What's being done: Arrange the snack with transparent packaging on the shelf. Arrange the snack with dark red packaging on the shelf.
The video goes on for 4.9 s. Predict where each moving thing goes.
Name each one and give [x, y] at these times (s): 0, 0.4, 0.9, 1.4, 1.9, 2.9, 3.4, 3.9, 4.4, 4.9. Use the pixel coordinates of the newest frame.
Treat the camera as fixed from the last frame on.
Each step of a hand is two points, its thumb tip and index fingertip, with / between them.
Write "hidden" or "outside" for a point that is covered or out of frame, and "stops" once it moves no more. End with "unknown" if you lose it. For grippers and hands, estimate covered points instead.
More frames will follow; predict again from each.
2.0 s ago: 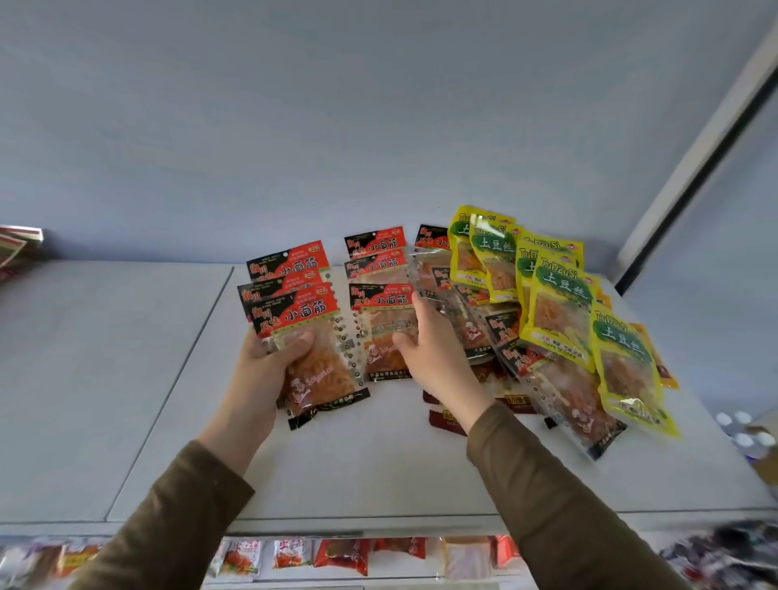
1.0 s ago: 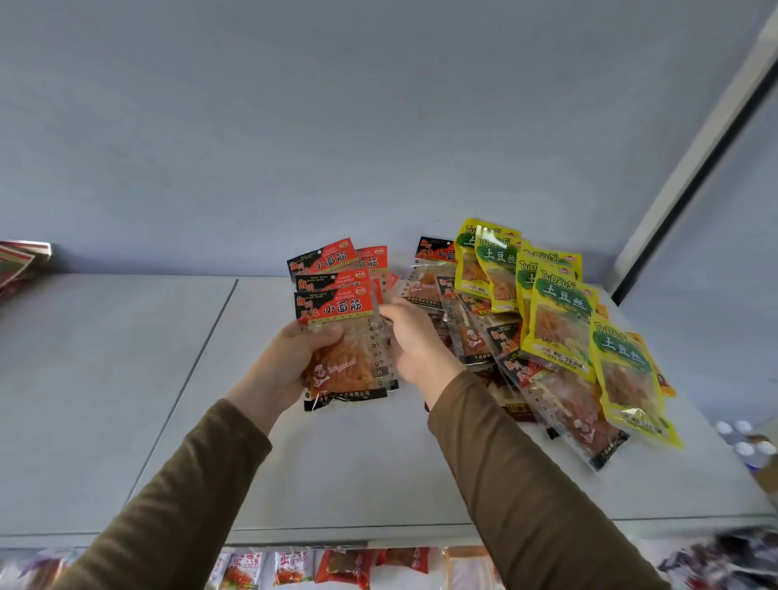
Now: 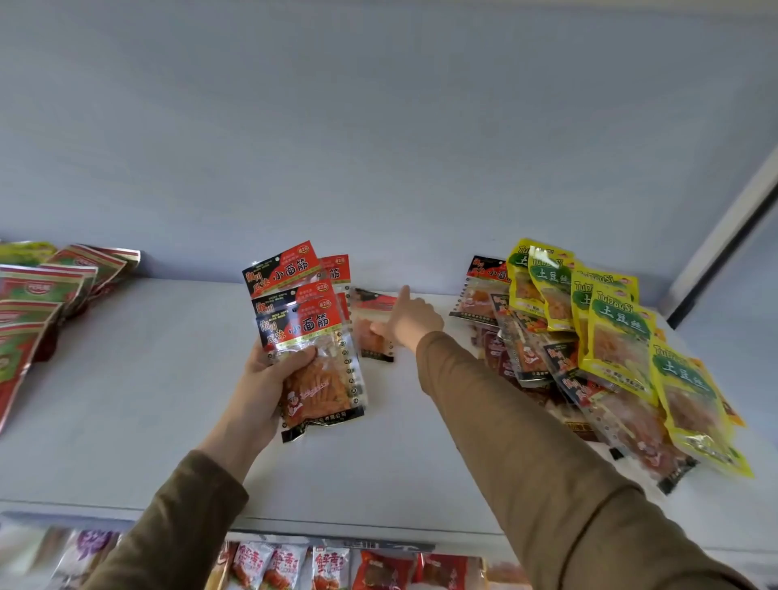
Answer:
bunch of clear snack packets with red-black tops: [306, 344] [298, 351] [298, 355] [203, 348] [161, 345] [155, 373] [184, 283] stops
small stack of clear snack packets with red-black tops: [336, 282] [319, 281] hidden hidden hidden hidden hidden hidden hidden hidden
clear snack packet with red-black top: [374, 325] [359, 308] [320, 283] [215, 273] [147, 277] hidden hidden hidden hidden hidden
left hand: [315, 351]/[302, 329] [292, 364]/[286, 337] [280, 377]/[276, 333] [170, 349]/[162, 315] [89, 330]/[87, 314] [103, 306]/[87, 256] [242, 351]/[245, 301] [455, 407]/[452, 349] [531, 385]/[530, 335] [526, 356]/[493, 299]
right hand: [372, 323]/[411, 283] [356, 308]/[356, 307] [327, 271]/[301, 284] [178, 318]/[198, 294] [120, 314]/[139, 297] [161, 313]/[183, 286] [271, 357]/[277, 328] [488, 409]/[486, 381] [588, 383]/[585, 357] [604, 354]/[606, 329]

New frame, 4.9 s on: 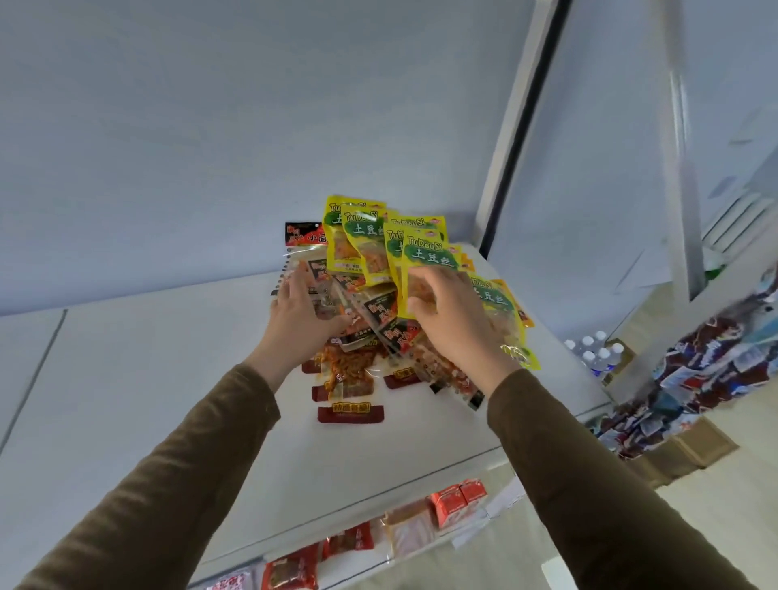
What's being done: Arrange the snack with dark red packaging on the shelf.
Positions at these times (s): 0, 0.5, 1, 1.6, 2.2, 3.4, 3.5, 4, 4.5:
bunch of dark red snack packets: [346, 371] [346, 371] [345, 364] [351, 359] [272, 357] [156, 399] [150, 401] [145, 397] [131, 345]
dark red snack packet: hidden hidden hidden hidden hidden [264, 389] [263, 388] [273, 357] [211, 390]
clear snack packets with red-black tops: [359, 307] [359, 307] [339, 291] [344, 280] [341, 278] [340, 299] stops
left hand: [349, 318]/[307, 267] [327, 334]/[292, 294] [323, 335]/[301, 312] [358, 342]/[322, 301] [275, 344]/[236, 315] [166, 394]/[142, 356] [164, 397]/[144, 357] [156, 382]/[136, 355] [132, 348]/[142, 338]
right hand: [412, 298]/[412, 272] [346, 353]/[345, 300] [359, 329]/[353, 311] [362, 309]/[365, 306] [365, 308]/[370, 311] [241, 375]/[241, 332] [241, 403]/[253, 334] [269, 357]/[273, 331] [216, 366]/[227, 377]

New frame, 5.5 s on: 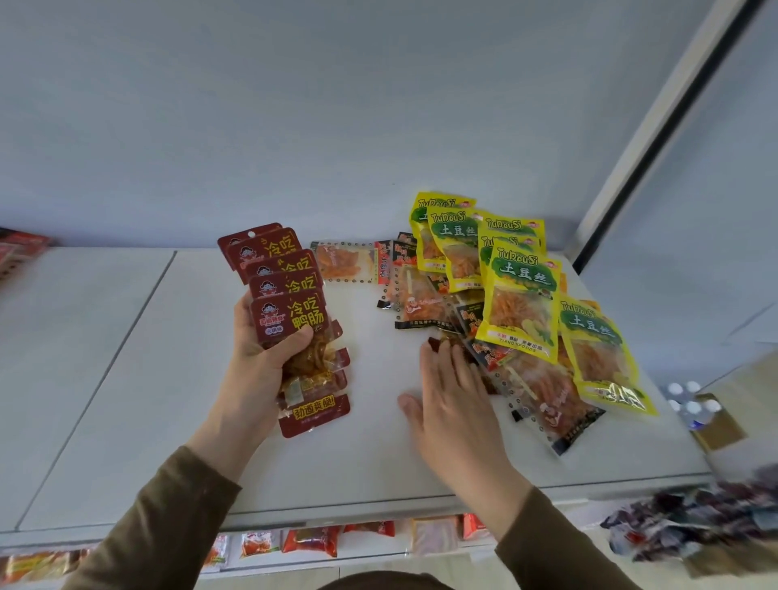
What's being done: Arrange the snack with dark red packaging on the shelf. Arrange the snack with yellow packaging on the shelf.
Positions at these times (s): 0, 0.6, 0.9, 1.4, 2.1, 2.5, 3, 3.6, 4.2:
bunch of dark red snack packets: [289, 328] [263, 331] [260, 332] [267, 337] [240, 308] [154, 324] [77, 340] [76, 342] [68, 282]
dark red snack packet: [299, 353] [273, 357] [269, 358] [268, 366] [214, 295] hidden hidden hidden hidden
dark red snack packet: hidden [395, 345] [401, 348] [430, 318] [221, 373] [92, 376] outside outside outside
left hand: [311, 331]/[277, 291] [285, 333]/[245, 294] [279, 334]/[238, 297] [283, 343]/[245, 299] [224, 287]/[198, 263] [114, 308]/[78, 264] [21, 314]/[12, 265] [22, 306]/outside [172, 311]/[181, 268]
right hand: [405, 388]/[429, 336] [382, 383]/[374, 347] [396, 368]/[421, 339] [429, 321]/[444, 266] [242, 336]/[266, 293] [114, 329]/[160, 288] outside/[20, 305] outside/[45, 291] [209, 313]/[229, 282]

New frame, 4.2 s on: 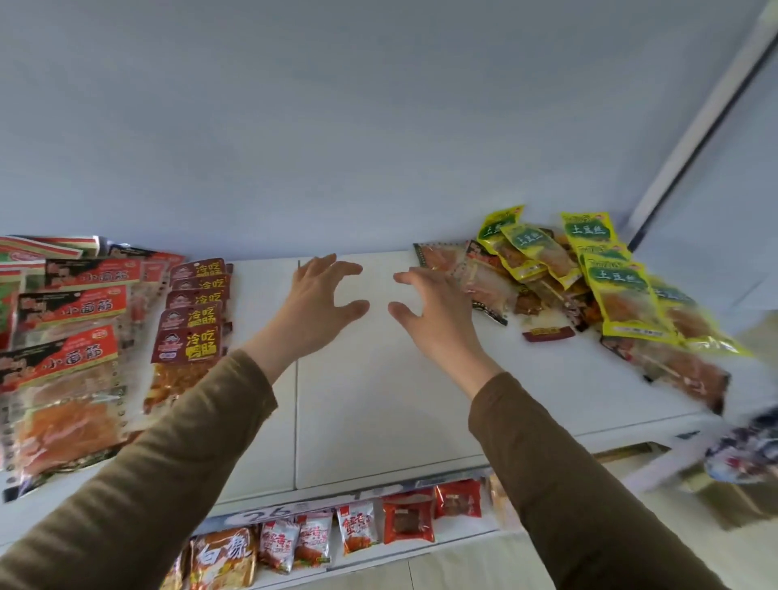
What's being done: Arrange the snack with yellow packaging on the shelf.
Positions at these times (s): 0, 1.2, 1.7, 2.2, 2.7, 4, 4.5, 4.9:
bunch of yellow snack packets: [614, 280] [607, 284] [596, 258] [595, 237] [578, 250] [549, 254] [587, 274] [506, 262]
yellow snack packet: [690, 319] [690, 319] [690, 319] [690, 319] [659, 312] [687, 250] [594, 258] [523, 264]
left hand: [364, 301]/[357, 266] [596, 294]/[584, 271] [596, 272]/[583, 244] [627, 273]/[599, 223] [611, 277]/[581, 258] [577, 272]/[556, 258] [615, 254]/[593, 257] [543, 275]/[522, 270]
right hand: [392, 301]/[398, 275] [614, 282]/[638, 242] [615, 249]/[650, 202] [613, 232]/[614, 203] [659, 302]/[685, 269] [712, 215]/[736, 173] [590, 230]/[623, 182] [581, 232]/[584, 218]

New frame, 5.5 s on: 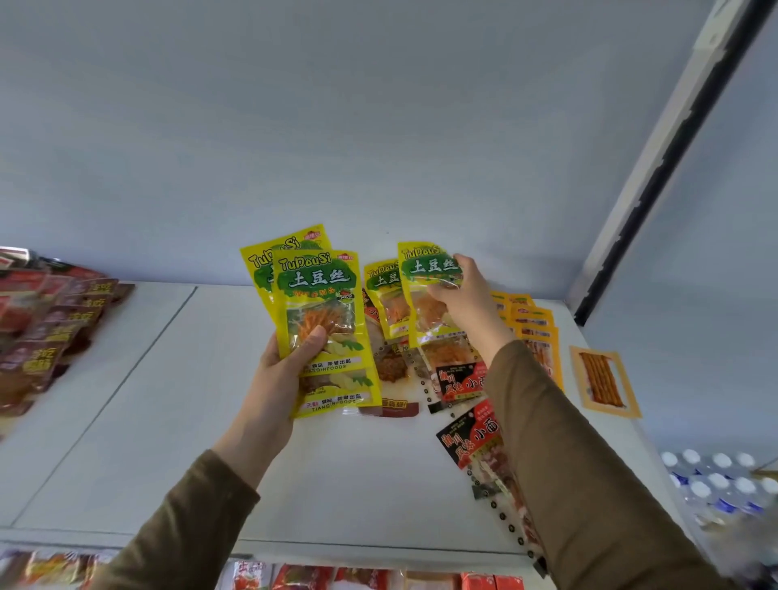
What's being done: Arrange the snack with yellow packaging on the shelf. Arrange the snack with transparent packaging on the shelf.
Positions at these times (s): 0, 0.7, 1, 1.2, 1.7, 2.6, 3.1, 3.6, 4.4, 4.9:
bunch of yellow snack packets: [304, 314] [300, 319] [312, 327] [343, 371] [266, 382] [119, 363] [116, 358] [91, 346] [122, 341] [122, 341]
yellow snack packet: [321, 316] [320, 318] [333, 326] [367, 371] hidden hidden hidden hidden hidden hidden
yellow snack packet: [430, 292] [408, 305] [435, 263] [373, 284] [281, 308] [123, 315] [124, 309] [104, 302] [138, 307] [138, 307]
yellow snack packet: [387, 296] [378, 269] [415, 224] [348, 230] [254, 246] [113, 269] [127, 266] [110, 269] [165, 267] [165, 267]
stack of clear snack packets with red-black tops: [484, 456] [484, 456] [484, 456] [484, 456] [484, 456] [484, 456] [484, 456] [484, 456] [484, 456] [511, 477]
left hand: [325, 333]/[323, 321] [324, 335]/[319, 327] [333, 340]/[329, 330] [360, 352]/[341, 324] [252, 349]/[254, 334] [98, 346]/[74, 313] [104, 314]/[101, 300] [121, 321]/[114, 280] [352, 330]/[351, 301] [442, 362]/[407, 310]
right hand: [430, 284]/[454, 253] [414, 300]/[430, 265] [435, 258]/[440, 233] [377, 272]/[386, 244] [288, 295]/[319, 262] [138, 294]/[172, 282] [132, 315]/[158, 294] [181, 318]/[193, 293] [464, 344]/[455, 318] [477, 452]/[508, 350]

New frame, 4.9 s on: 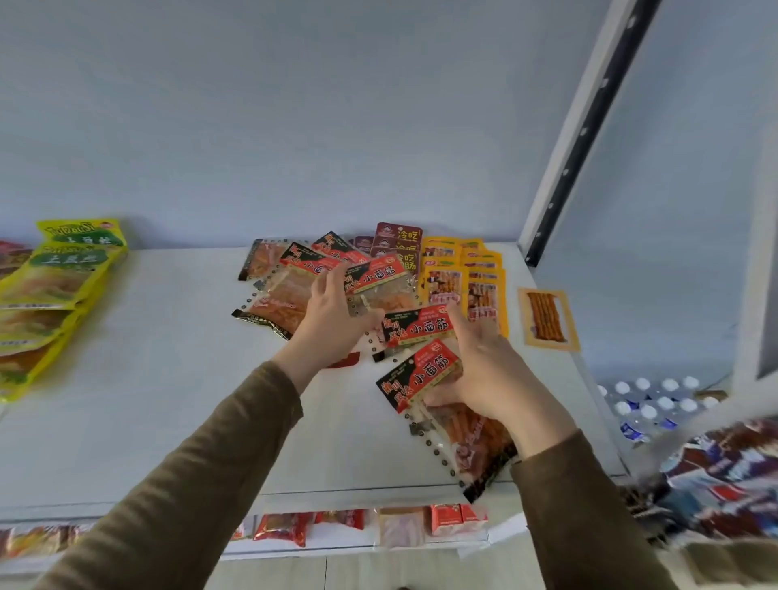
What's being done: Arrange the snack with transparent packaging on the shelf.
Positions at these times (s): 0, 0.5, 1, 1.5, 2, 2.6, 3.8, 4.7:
stack of clear snack packets with red-black tops: [447, 416] [426, 338] [408, 330] [306, 286] [284, 274] [273, 267] [206, 298] [187, 334]
clear snack packets with red-black tops: [287, 292] [287, 292] [287, 292] [316, 281] [345, 270] [291, 197] [234, 216] [203, 231]
clear snack packet with red-black top: [264, 258] [264, 258] [264, 258] [264, 258] [264, 258] [264, 258] [264, 258] [294, 259]
left hand: [384, 311]/[348, 261] [383, 282]/[388, 286] [395, 333]/[372, 270] [318, 326]/[300, 264] [294, 301]/[292, 293] [287, 293]/[286, 278] [218, 307]/[239, 311] [203, 350]/[196, 320]
right hand: [419, 396]/[449, 294] [423, 331]/[474, 270] [403, 306]/[459, 261] [324, 267]/[348, 241] [332, 291]/[338, 271] [269, 268]/[281, 245] [195, 266]/[237, 234] [312, 258]/[327, 211]

